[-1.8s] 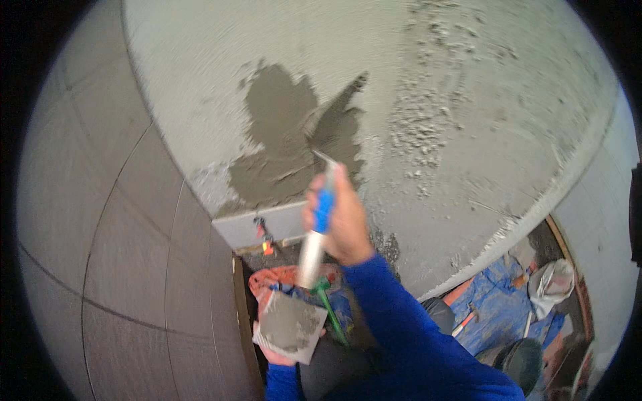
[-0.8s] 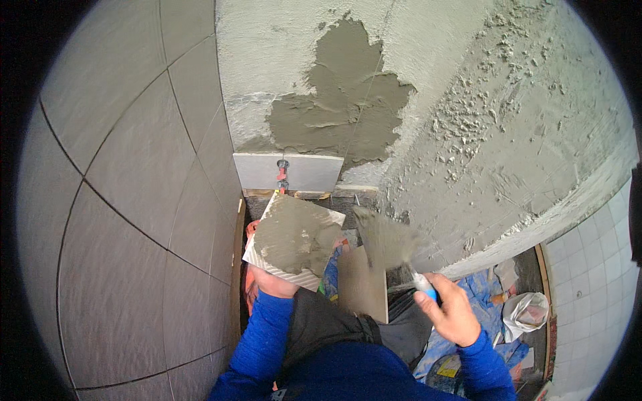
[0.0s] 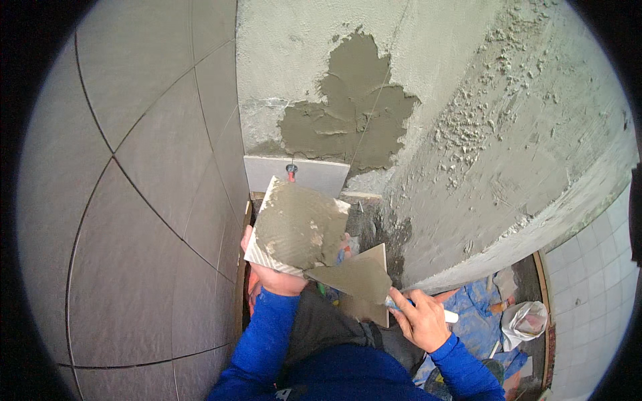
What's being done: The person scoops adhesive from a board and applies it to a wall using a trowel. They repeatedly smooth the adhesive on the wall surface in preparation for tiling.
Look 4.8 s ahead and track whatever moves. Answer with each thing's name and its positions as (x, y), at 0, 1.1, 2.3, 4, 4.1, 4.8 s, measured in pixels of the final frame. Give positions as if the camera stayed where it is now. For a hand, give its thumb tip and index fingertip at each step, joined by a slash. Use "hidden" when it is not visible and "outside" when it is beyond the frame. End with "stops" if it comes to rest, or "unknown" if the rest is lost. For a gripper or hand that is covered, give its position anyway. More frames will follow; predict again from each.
pointed trowel with blue and white handle: (379, 293) (396, 177) (367, 143) (378, 88) (352, 164) (523, 343)
square white ribbed tile coated with adhesive: (297, 228) (303, 277) (302, 284) (319, 293) (322, 308) (397, 368)
left hand: (245, 228)/(278, 202) (277, 263)/(304, 254) (272, 269)/(296, 259) (297, 274)/(321, 266) (296, 286)/(318, 278) (343, 346)/(379, 334)
right hand: (396, 313)/(393, 290) (382, 201)/(396, 187) (368, 168)/(370, 164) (375, 127)/(387, 123) (363, 202)/(371, 192) (532, 377)/(533, 360)

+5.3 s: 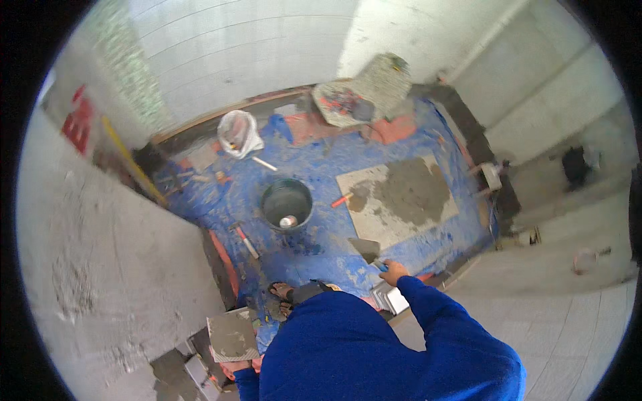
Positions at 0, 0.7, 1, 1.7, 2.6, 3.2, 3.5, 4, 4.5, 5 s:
pointed trowel with blue and white handle: (374, 260) (408, 252) (389, 224) (390, 206) (441, 169) (416, 123) (420, 100) (408, 77) (386, 77) (353, 91)
square white ribbed tile coated with adhesive: (233, 336) (284, 242) (335, 211) (349, 189) (400, 154) (379, 126) (364, 119) (358, 108) (351, 119) (378, 122)
left hand: (217, 340)/(221, 329) (268, 227)/(273, 226) (325, 191)/(325, 198) (345, 183)/(345, 193) (387, 139)/(395, 144) (354, 111)/(379, 108) (319, 107)/(353, 93) (323, 98)/(346, 77) (316, 116)/(328, 96) (318, 158)/(338, 112)
right hand: (380, 276)/(383, 264) (402, 255)/(403, 259) (386, 230)/(386, 235) (387, 210)/(388, 214) (443, 178)/(446, 172) (444, 143)/(438, 121) (448, 122)/(440, 96) (438, 86)/(429, 67) (398, 77)/(391, 57) (362, 92)/(357, 84)

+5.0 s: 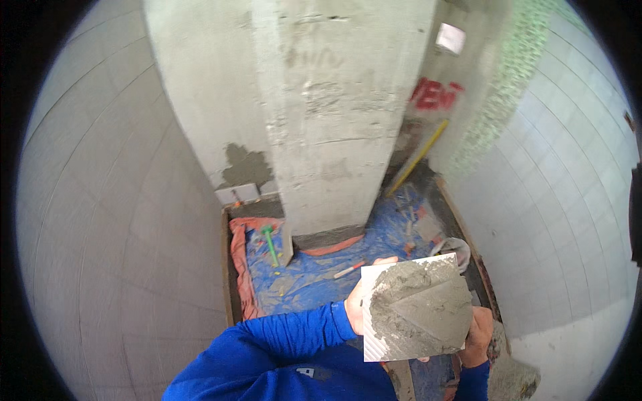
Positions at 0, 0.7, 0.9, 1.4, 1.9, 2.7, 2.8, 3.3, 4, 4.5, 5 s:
pointed trowel with blue and white handle: (453, 311) (358, 221) (299, 214) (225, 179) (225, 173) (233, 174) (232, 173) (240, 164) (238, 179) (224, 171) (225, 188)
square white ribbed tile coated with adhesive: (409, 308) (227, 218) (209, 211) (194, 189) (197, 198) (208, 234) (211, 238) (220, 275) (225, 291) (224, 278) (218, 256)
left hand: (374, 256)/(409, 266) (192, 210)/(227, 189) (176, 207)/(198, 188) (165, 188)/(192, 171) (168, 203)/(188, 183) (182, 227)/(200, 220) (186, 231)/(204, 227) (192, 267)/(210, 266) (190, 283)/(210, 282) (191, 273)/(211, 271) (191, 251)/(209, 246)
right hand: (455, 323)/(459, 311) (360, 247)/(361, 229) (303, 245)/(309, 229) (237, 193)/(232, 174) (238, 186)/(233, 166) (238, 180)/(243, 174) (234, 181)/(239, 176) (236, 173)/(240, 173) (236, 182)/(230, 186) (215, 171)/(215, 180) (224, 193)/(234, 196)

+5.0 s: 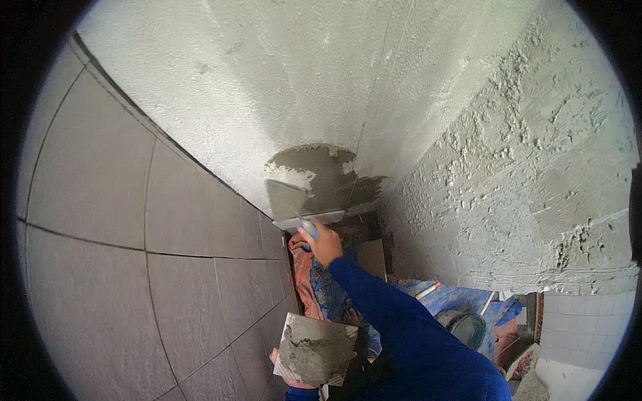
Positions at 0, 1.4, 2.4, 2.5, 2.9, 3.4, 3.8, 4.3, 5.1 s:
pointed trowel with blue and white handle: (299, 214) (446, 361) (426, 353) (415, 331) (361, 231) (349, 180) (364, 189) (341, 190) (353, 197)
square white ribbed tile coated with adhesive: (315, 351) (341, 325) (334, 363) (340, 358) (329, 342) (324, 346) (326, 346) (323, 347) (324, 351)
left hand: (271, 351)/(293, 329) (284, 329)/(305, 305) (286, 367)/(320, 327) (288, 360)/(320, 330) (293, 344)/(311, 327) (286, 349)/(307, 332) (294, 347)/(311, 333) (288, 350)/(307, 334) (290, 353)/(310, 340)
right hand: (299, 227)/(313, 225) (472, 371)/(476, 356) (439, 363)/(440, 351) (431, 344)/(432, 331) (375, 252)/(377, 234) (368, 196)/(370, 179) (377, 222)/(381, 198) (353, 210)/(358, 193) (370, 214)/(373, 199)

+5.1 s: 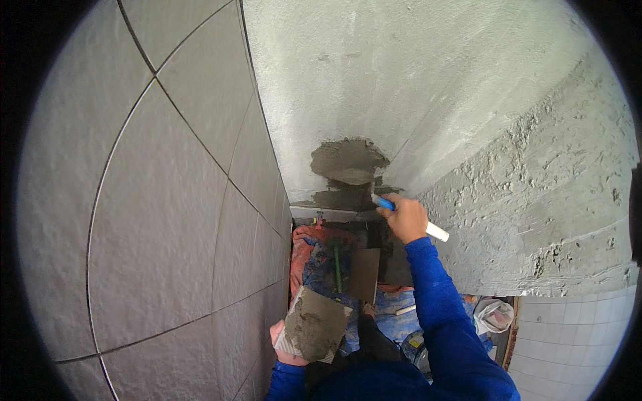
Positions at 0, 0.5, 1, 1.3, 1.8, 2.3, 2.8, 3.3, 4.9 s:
pointed trowel with blue and white handle: (370, 192) (356, 208) (365, 188) (383, 170) (403, 306) (440, 344) (466, 375) (451, 369) (494, 359)
square white ribbed tile coated with adhesive: (313, 325) (313, 326) (314, 324) (314, 322) (324, 304) (360, 315) (361, 315) (341, 312) (354, 346)
left hand: (281, 320)/(302, 311) (280, 322)/(302, 311) (280, 319)/(304, 305) (278, 317)/(298, 303) (282, 298)/(305, 280) (305, 305)/(336, 285) (296, 306)/(353, 272) (269, 331)/(316, 274) (286, 342)/(342, 312)
right hand: (381, 210)/(386, 199) (363, 222)/(367, 212) (375, 202)/(381, 186) (392, 190)/(398, 171) (432, 328)/(418, 321) (470, 350)/(463, 358) (473, 392)/(481, 381) (458, 388)/(471, 376) outside/(484, 377)

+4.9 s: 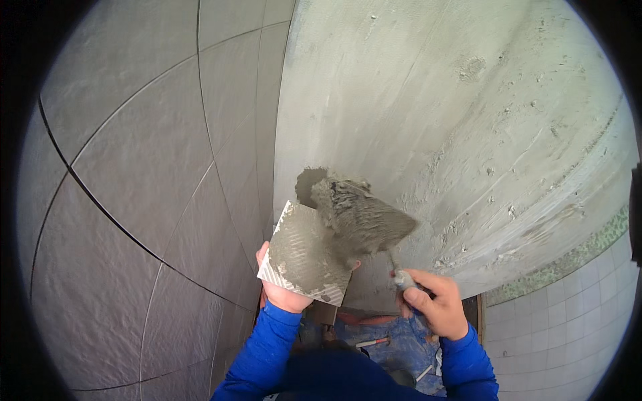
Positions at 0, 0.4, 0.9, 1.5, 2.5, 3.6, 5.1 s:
pointed trowel with blue and white handle: (389, 251) (377, 297) (375, 284) (376, 247) (318, 232) (326, 187) (317, 183)
square white ribbed tile coated with adhesive: (306, 255) (305, 265) (306, 259) (303, 278) (272, 316) (267, 324) (267, 323)
left hand: (266, 245)/(302, 224) (265, 255)/(293, 238) (261, 246)/(298, 231) (270, 262)/(296, 257) (253, 299)/(278, 302) (256, 310)/(267, 310) (254, 306)/(268, 304)
right hand: (404, 293)/(393, 279) (404, 300)/(402, 314) (393, 304)/(390, 281) (377, 262)/(388, 249) (303, 241)/(317, 242) (303, 173)/(317, 188) (306, 172)/(301, 176)

